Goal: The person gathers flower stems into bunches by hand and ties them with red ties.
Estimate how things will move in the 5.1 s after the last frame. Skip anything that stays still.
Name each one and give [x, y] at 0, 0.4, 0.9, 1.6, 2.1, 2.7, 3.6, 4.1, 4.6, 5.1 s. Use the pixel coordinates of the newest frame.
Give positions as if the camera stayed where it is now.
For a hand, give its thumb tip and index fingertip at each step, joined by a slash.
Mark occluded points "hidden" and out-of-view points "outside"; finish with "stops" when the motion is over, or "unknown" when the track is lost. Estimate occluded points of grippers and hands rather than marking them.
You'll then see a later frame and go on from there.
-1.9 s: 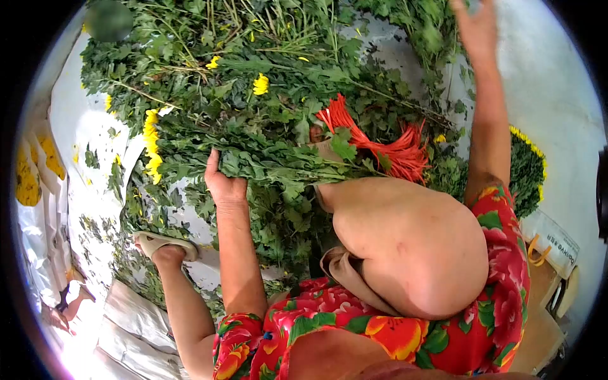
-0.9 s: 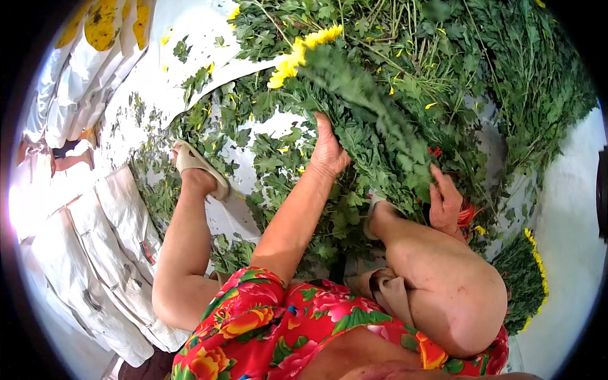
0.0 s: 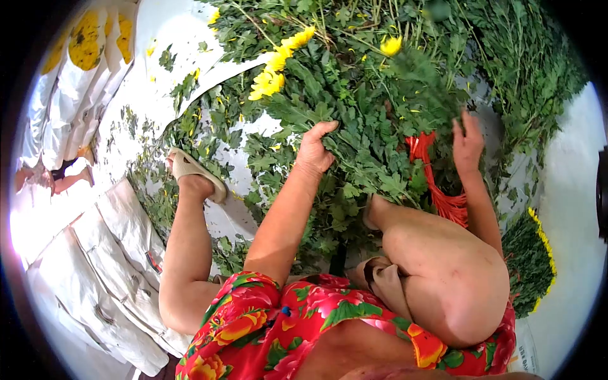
bunch of yellow chrysanthemums: [328, 119] [341, 107] [352, 128] [371, 135] [359, 137] [364, 129] [358, 104] [368, 108] [363, 108] [359, 96]
yellow chrysanthemum stem: [423, 90] [356, 101] hidden hidden hidden hidden hidden hidden hidden hidden
left hand: [333, 122]/[340, 111] [351, 120]/[360, 112] [338, 108]/[346, 106] [355, 119]/[361, 113] [347, 119]/[353, 115] [353, 120]/[358, 113] [352, 111]/[360, 102] [365, 116]/[369, 111] [367, 98]/[370, 96] [373, 108]/[377, 101]
right hand: [456, 122]/[459, 106] [399, 159]/[383, 130] [429, 144]/[426, 131] [519, 171]/[526, 173] [475, 228]/[487, 218] [512, 162]/[529, 155] [416, 166]/[411, 141] [403, 163]/[392, 127] [497, 112]/[512, 114] [413, 151]/[405, 118]

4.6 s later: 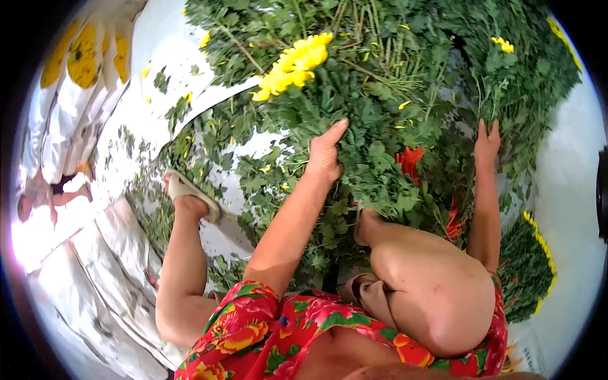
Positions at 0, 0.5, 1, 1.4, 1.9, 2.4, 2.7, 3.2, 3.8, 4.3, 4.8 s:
bunch of yellow chrysanthemums: [342, 128] [337, 117] [347, 119] [355, 114] [354, 137] [335, 147] [312, 156] [305, 150] [299, 169] [291, 172] [295, 161]
handful of yellow chrysanthemum stems: hidden hidden hidden [504, 25] [490, 24] [418, 57] [385, 77] [381, 65] [359, 78] [357, 73] [346, 72]
left hand: [344, 119]/[349, 116] [351, 128]/[356, 121] [340, 118]/[351, 119] [353, 129]/[353, 125] [337, 118]/[341, 116] [318, 132]/[327, 127] [298, 142]/[308, 138] [293, 143]/[302, 139] [278, 160]/[286, 153] [275, 168]/[284, 161] [278, 156]/[290, 151]
right hand: [480, 120]/[496, 120] [390, 167]/[378, 136] [396, 171]/[384, 142] [379, 179]/[367, 148] [475, 72]/[497, 68] [441, 132]/[451, 114] [421, 117]/[423, 103] [420, 97]/[422, 83] [387, 98]/[391, 86] [386, 98]/[398, 73] [374, 96]/[382, 65]

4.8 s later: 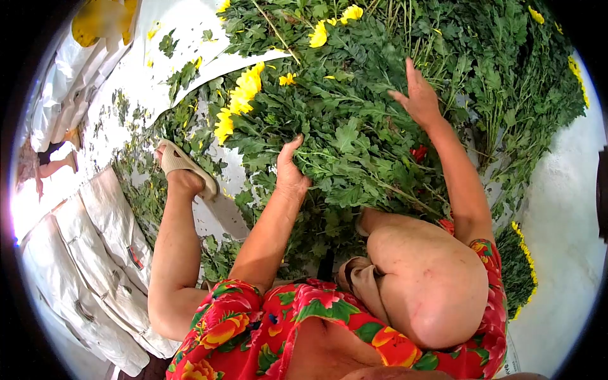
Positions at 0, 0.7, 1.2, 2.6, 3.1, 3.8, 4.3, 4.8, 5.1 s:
bunch of yellow chrysanthemums: [313, 142] [325, 105] [341, 105] hidden hidden [299, 314] [243, 314] [254, 319] [254, 340]
handful of yellow chrysanthemum stems: [380, 62] [336, 69] hidden hidden hidden hidden hidden hidden hidden
left hand: [297, 135]/[308, 131] [317, 124]/[321, 123] [342, 134]/[345, 121] unknown
right hand: [396, 90]/[410, 62] [413, 135]/[426, 80] [400, 146]/[406, 91] unknown

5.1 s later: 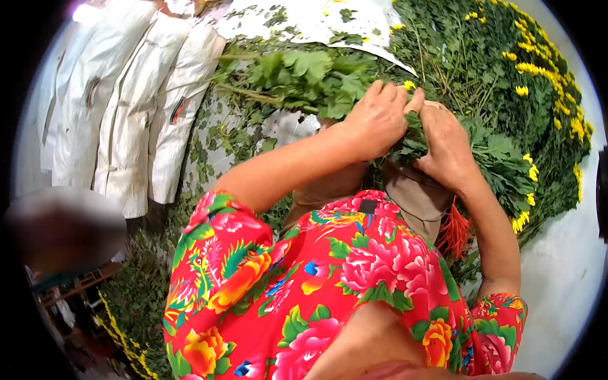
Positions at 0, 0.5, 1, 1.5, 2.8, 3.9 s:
bunch of yellow chrysanthemums: [409, 119] [430, 144] [432, 147] [448, 141] [425, 143] [432, 134]
bundle of red ties: [455, 228] [455, 228] [455, 228] [455, 228] [442, 245] [509, 197]
left hand: [393, 134]/[417, 95] [394, 134]/[407, 116] [388, 135]/[408, 116] [384, 142]/[404, 104] [370, 144]/[388, 118] [379, 135]/[387, 116]
right hand: [423, 146]/[423, 113] [428, 148]/[426, 120] [446, 232]/[453, 225] [424, 142]/[428, 124] [461, 253]/[459, 254] [486, 208]/[498, 204]

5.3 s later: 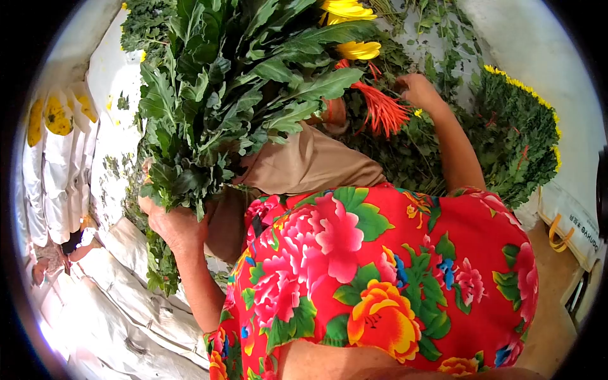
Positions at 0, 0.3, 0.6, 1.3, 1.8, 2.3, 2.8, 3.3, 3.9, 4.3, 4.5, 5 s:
bunch of yellow chrysanthemums: [214, 119] [212, 117] [211, 122] [147, 147] [157, 143] [180, 155] [181, 175] [178, 173] [172, 189] [177, 171] [177, 174] [174, 180]
single red tie: hidden hidden hidden hidden [186, 210] [159, 168] [164, 178] [164, 178] [146, 197] [171, 182] [165, 183] [174, 192]
left hand: [197, 194]/[167, 175] [199, 194]/[169, 174] [198, 191]/[164, 170] [171, 219]/[174, 203] [165, 182]/[156, 179] [203, 196]/[188, 187] [160, 188]/[170, 191] [161, 178]/[164, 171] [170, 181]/[165, 176] [182, 171]/[174, 167] [182, 171]/[173, 165] [168, 178]/[164, 180]
right hand: [403, 92]/[398, 85] [374, 80]/[378, 71] [432, 88]/[429, 91] [209, 151]/[189, 136] [204, 273]/[195, 276] [133, 155]/[138, 161] [126, 151]/[131, 158] [127, 157]/[132, 164] [131, 202]/[118, 196] [157, 188]/[148, 185] [154, 190]/[142, 192] [168, 190]/[159, 196]

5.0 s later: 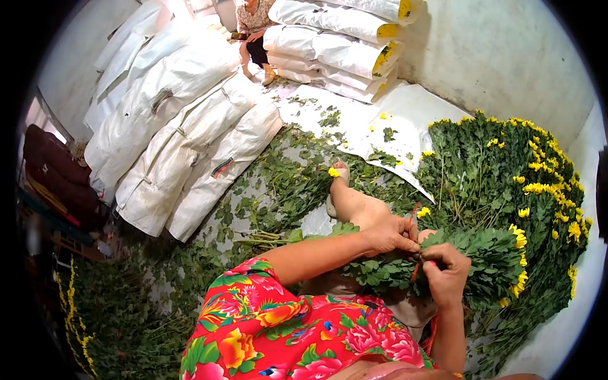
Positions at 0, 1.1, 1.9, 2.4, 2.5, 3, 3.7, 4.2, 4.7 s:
single red tie: [417, 258] [414, 259] [414, 263] [419, 256] [421, 253] [415, 258] [419, 259] [411, 271] [411, 266]
left hand: [419, 249]/[413, 242] [413, 251]/[411, 248] [407, 243]/[402, 237] [428, 238]/[419, 248] [435, 229]/[426, 241] [419, 223]/[411, 237] [417, 261]/[415, 255] [411, 261]/[411, 255] [413, 254]/[414, 247]
right hand: [429, 261]/[428, 256] [426, 253]/[424, 254] [424, 293]/[426, 290] [426, 265]/[421, 272] [435, 255]/[430, 264] [440, 263]/[437, 272] [431, 260]/[432, 256] [430, 251]/[434, 241] [421, 249]/[422, 241]

